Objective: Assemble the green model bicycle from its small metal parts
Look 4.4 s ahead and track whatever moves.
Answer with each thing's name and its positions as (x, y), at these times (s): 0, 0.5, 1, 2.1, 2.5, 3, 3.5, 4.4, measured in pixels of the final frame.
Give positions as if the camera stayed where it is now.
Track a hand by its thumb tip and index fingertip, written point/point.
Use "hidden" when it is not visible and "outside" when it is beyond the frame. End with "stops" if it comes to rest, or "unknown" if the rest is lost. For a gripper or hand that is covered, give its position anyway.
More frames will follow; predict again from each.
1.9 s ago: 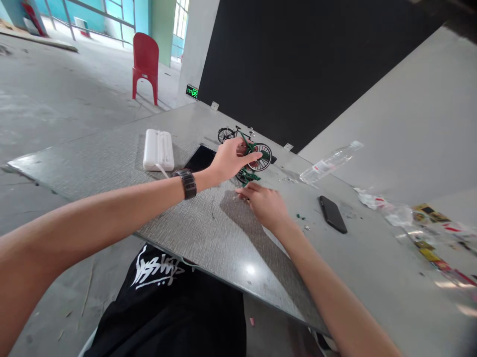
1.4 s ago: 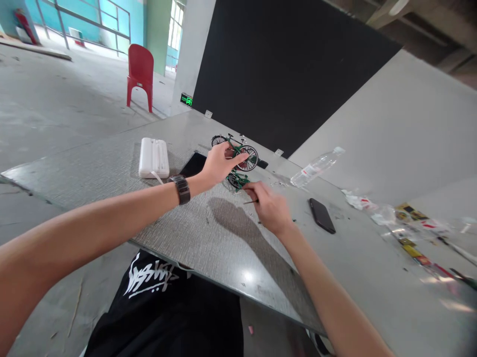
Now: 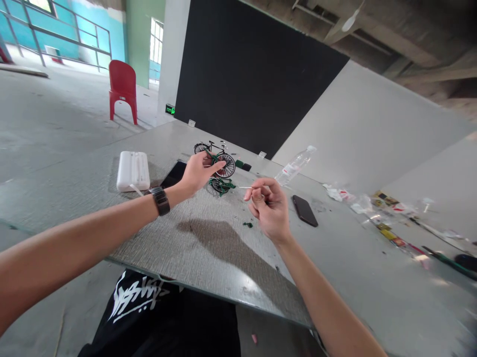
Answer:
green model bicycle fork with spoked wheel: (223, 165) (223, 165) (227, 173) (238, 182) stops
small black screwdriver: (248, 188) hidden hidden (254, 200) (252, 201) (252, 201) (256, 202) (255, 204)
left hand: (225, 162)/(220, 162) (225, 163)/(220, 163) (229, 171)/(224, 169) (238, 184)/(233, 176) (239, 185)/(234, 177) (240, 186)/(235, 178) (243, 189)/(240, 183) (243, 191)/(241, 184)
right hand: (253, 189)/(252, 189) (258, 187)/(254, 181) (240, 189)/(236, 193) (241, 191)/(236, 196) (241, 191)/(236, 198) (242, 190)/(235, 198) (245, 189)/(238, 200) (245, 191)/(240, 193)

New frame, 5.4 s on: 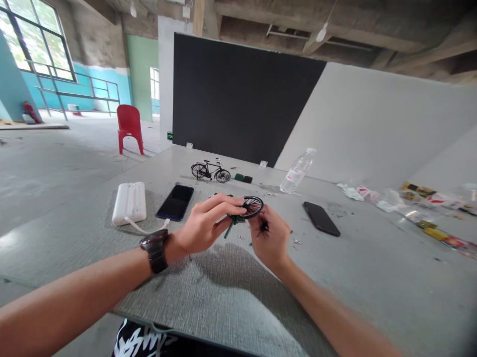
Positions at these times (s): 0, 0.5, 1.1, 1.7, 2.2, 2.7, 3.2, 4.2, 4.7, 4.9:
green model bicycle fork with spoked wheel: (247, 208) (246, 207) (246, 206) (245, 205) (243, 206) (241, 210) (229, 196) (222, 195) (223, 198) (223, 199)
small black screwdriver: (263, 228) (263, 223) (263, 230) (264, 226) (267, 224) (265, 224) (263, 221) (234, 224) (238, 223) (239, 223)
left hand: (232, 215)/(247, 214) (233, 216)/(245, 212) (232, 216)/(242, 211) (236, 218)/(241, 210) (237, 217)/(244, 209) (241, 220)/(242, 209) (233, 200)/(228, 193) (223, 199)/(227, 194) stops
right hand: (250, 210)/(249, 220) (249, 208)/(245, 215) (249, 210)/(248, 214) (246, 210)/(243, 213) (247, 208)/(256, 204) (246, 210)/(249, 208) (247, 204)/(247, 196) (224, 222)/(224, 224) (231, 223)/(232, 225) (238, 221)/(235, 223)

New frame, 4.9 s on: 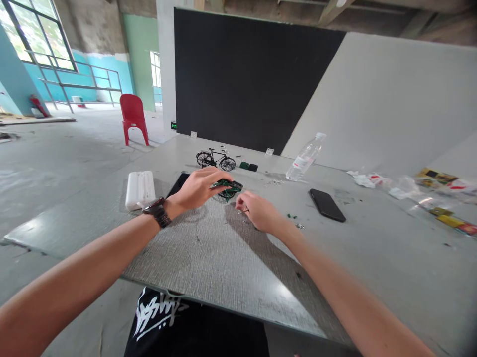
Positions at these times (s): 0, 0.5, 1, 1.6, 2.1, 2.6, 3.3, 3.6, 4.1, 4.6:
green model bicycle fork with spoked wheel: (229, 185) (234, 197) (239, 199) (240, 201) (239, 202) (240, 202) (238, 202) (239, 206) (241, 210) (242, 213)
small black screwdriver: (244, 209) (269, 197) (267, 200) (265, 204) (265, 204) (266, 201) (264, 201) (263, 208) (267, 198) (259, 203)
left hand: (230, 188)/(233, 181) (234, 198)/(238, 193) (234, 200)/(241, 199) (234, 202)/(242, 202) (235, 203)/(242, 202) (235, 203)/(242, 203) (236, 205)/(240, 202) (233, 205)/(241, 206) (232, 206)/(242, 211) (233, 208)/(242, 213)
right hand: (244, 207)/(240, 209) (255, 189)/(254, 193) (249, 194)/(245, 195) (248, 198)/(239, 198) (246, 199)/(241, 200) (248, 195)/(244, 196) (253, 199)/(253, 204) (250, 211)/(255, 214) (250, 198)/(253, 202) (241, 203)/(242, 206)

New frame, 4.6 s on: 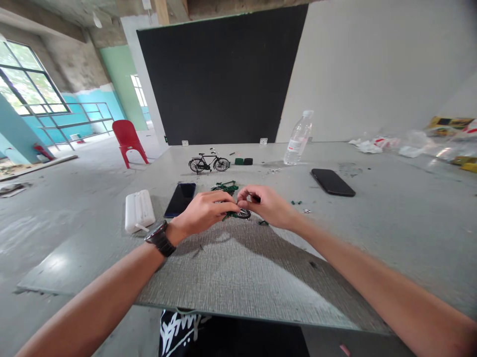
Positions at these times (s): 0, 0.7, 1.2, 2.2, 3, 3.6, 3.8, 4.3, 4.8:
green model bicycle fork with spoked wheel: (239, 212) (238, 213) (238, 207) (236, 200) (237, 218) (237, 213) stops
small black screwdriver: (255, 198) (255, 198) (257, 197) hidden (255, 208) (254, 206) (255, 205) hidden hidden
left hand: (230, 209)/(240, 213) (230, 209)/(240, 213) (231, 206)/(240, 208) (240, 208)/(235, 198) (242, 230)/(241, 218) (241, 222)/(239, 211) stops
right hand: (237, 202)/(240, 205) (236, 202)/(241, 207) (236, 198)/(239, 202) (241, 196)/(237, 197) (242, 218)/(241, 218) (236, 204)/(244, 215) (236, 207)/(243, 216) (238, 200)/(247, 216) (237, 198)/(245, 214)

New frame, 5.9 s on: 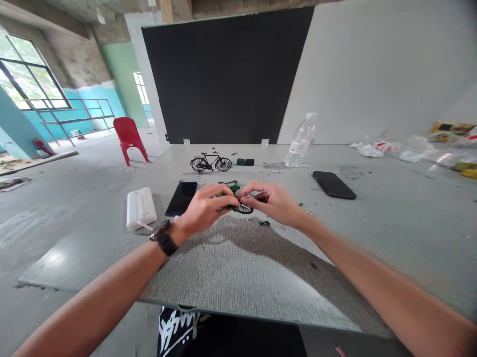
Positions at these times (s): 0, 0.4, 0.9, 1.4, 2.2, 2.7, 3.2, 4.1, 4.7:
green model bicycle fork with spoked wheel: (241, 205) (242, 211) (242, 211) (236, 196) (230, 194) (230, 195) (231, 193) (232, 192) (236, 197)
left hand: (236, 205)/(240, 206) (236, 207)/(241, 210) (234, 207)/(240, 211) (240, 201)/(234, 192) (241, 200)/(239, 193) (241, 201)/(239, 188) (241, 200)/(238, 189) (240, 197)/(238, 186) (238, 194)/(243, 185)
right hand: (240, 200)/(238, 201) (239, 202)/(241, 205) (242, 203)/(241, 205) (249, 187)/(241, 191) (239, 192)/(242, 193) (240, 192)/(243, 196) (240, 192)/(244, 194) (240, 190)/(245, 192) (242, 194)/(242, 195)

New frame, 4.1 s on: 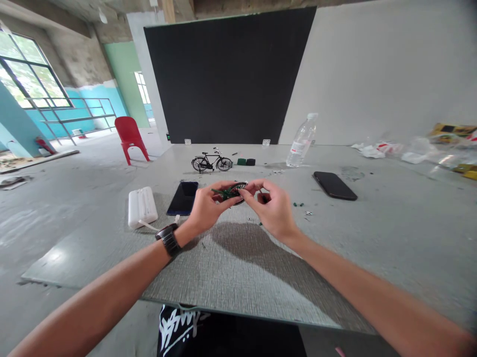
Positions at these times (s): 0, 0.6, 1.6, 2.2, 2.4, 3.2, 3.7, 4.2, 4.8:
green model bicycle fork with spoked wheel: (233, 192) (237, 198) (240, 198) (237, 203) (237, 204) (237, 203) (236, 202) (237, 206) (237, 208)
left hand: (241, 197)/(238, 187) (239, 195)/(243, 185) (242, 201)/(241, 185) (237, 190)/(238, 187) (238, 194)/(236, 193) (237, 193)/(234, 192) (236, 193)/(234, 192) (239, 196)/(237, 197) (239, 197)/(237, 198)
right hand: (241, 190)/(245, 192) (243, 194)/(242, 195) (242, 192)/(243, 192) (237, 197)/(243, 197) (235, 199)/(242, 199) (237, 196)/(241, 199) (240, 197)/(241, 200) (241, 200)/(240, 203) (241, 201)/(240, 202)

